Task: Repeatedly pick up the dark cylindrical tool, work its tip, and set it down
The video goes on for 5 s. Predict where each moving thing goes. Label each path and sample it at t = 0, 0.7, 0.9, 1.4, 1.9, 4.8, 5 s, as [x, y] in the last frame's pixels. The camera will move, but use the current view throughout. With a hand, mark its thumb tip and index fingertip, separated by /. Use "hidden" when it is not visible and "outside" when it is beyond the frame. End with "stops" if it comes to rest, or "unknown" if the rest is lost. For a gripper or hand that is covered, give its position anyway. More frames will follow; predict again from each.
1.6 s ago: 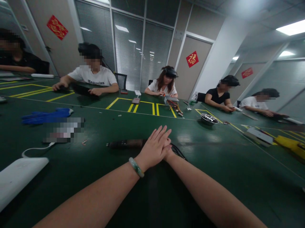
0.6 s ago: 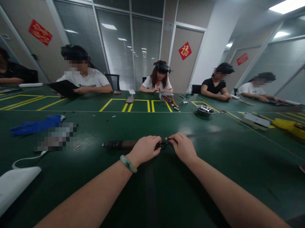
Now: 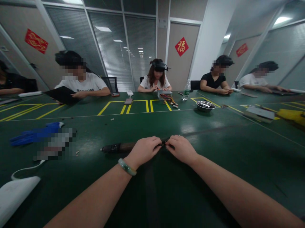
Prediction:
dark cylindrical electric screwdriver with cord: [132, 147] [132, 146] [132, 145] [131, 145] [131, 146] [248, 134] [248, 134]
left hand: [161, 147]/[162, 146] [160, 148]/[162, 144] [159, 147]/[162, 144] [160, 146]/[161, 144] [160, 146]/[160, 143] [162, 154]/[165, 142] [163, 154]/[165, 140]
right hand: [168, 146]/[167, 146] [167, 146]/[166, 146] [166, 146]/[166, 146] [166, 146]/[166, 146] [165, 145]/[164, 144] [152, 145]/[147, 137] [178, 125]/[178, 121]

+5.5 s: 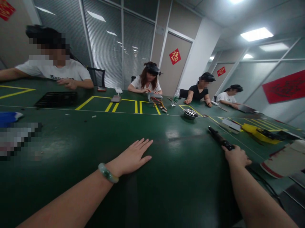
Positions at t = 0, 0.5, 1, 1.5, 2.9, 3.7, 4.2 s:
dark cylindrical electric screwdriver with cord: [222, 142] [212, 140] [128, 143] [113, 147] [120, 149] stops
left hand: [151, 158]/[153, 141] [152, 158]/[152, 138] [146, 146]/[152, 133] [149, 150]/[152, 141] [149, 153]/[150, 151] stops
right hand: [224, 145]/[234, 147] [220, 146]/[224, 145] [150, 147]/[147, 138] [166, 160]/[167, 153] [163, 147]/[160, 147] [157, 150]/[155, 149] [155, 152]/[154, 151]

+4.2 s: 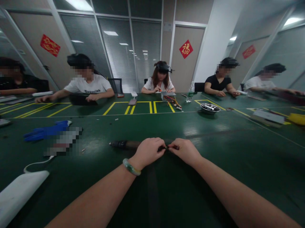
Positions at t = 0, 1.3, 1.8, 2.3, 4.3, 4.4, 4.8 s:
dark cylindrical electric screwdriver with cord: [138, 145] hidden [252, 153] [252, 153] hidden [226, 136] [154, 136]
left hand: [165, 151]/[165, 148] [164, 149]/[165, 135] [161, 146]/[158, 136] unknown

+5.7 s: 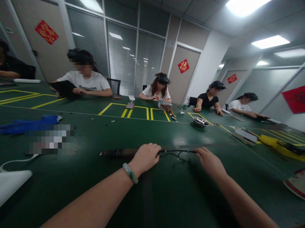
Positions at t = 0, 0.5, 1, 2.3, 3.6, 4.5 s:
dark cylindrical electric screwdriver with cord: [131, 153] [133, 152] [138, 150] stops
right hand: [197, 154]/[193, 151] [179, 149]/[176, 143] [175, 155]/[173, 156] [169, 154]/[168, 154] [168, 155]/[167, 155] [167, 154]/[165, 155]

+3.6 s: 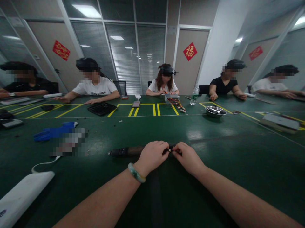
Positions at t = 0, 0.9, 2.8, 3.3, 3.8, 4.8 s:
dark cylindrical electric screwdriver with cord: [138, 151] [138, 151] hidden [268, 150] [268, 150] [262, 147]
left hand: [168, 153]/[168, 152] [168, 153]/[167, 152] [169, 157]/[167, 143] [170, 157]/[172, 144] unknown

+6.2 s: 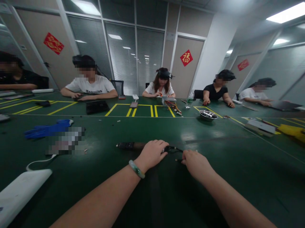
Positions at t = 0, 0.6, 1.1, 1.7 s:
right hand: [184, 162]/[184, 161] [177, 148]/[175, 148] [176, 152]/[174, 151] [174, 152]/[173, 152]

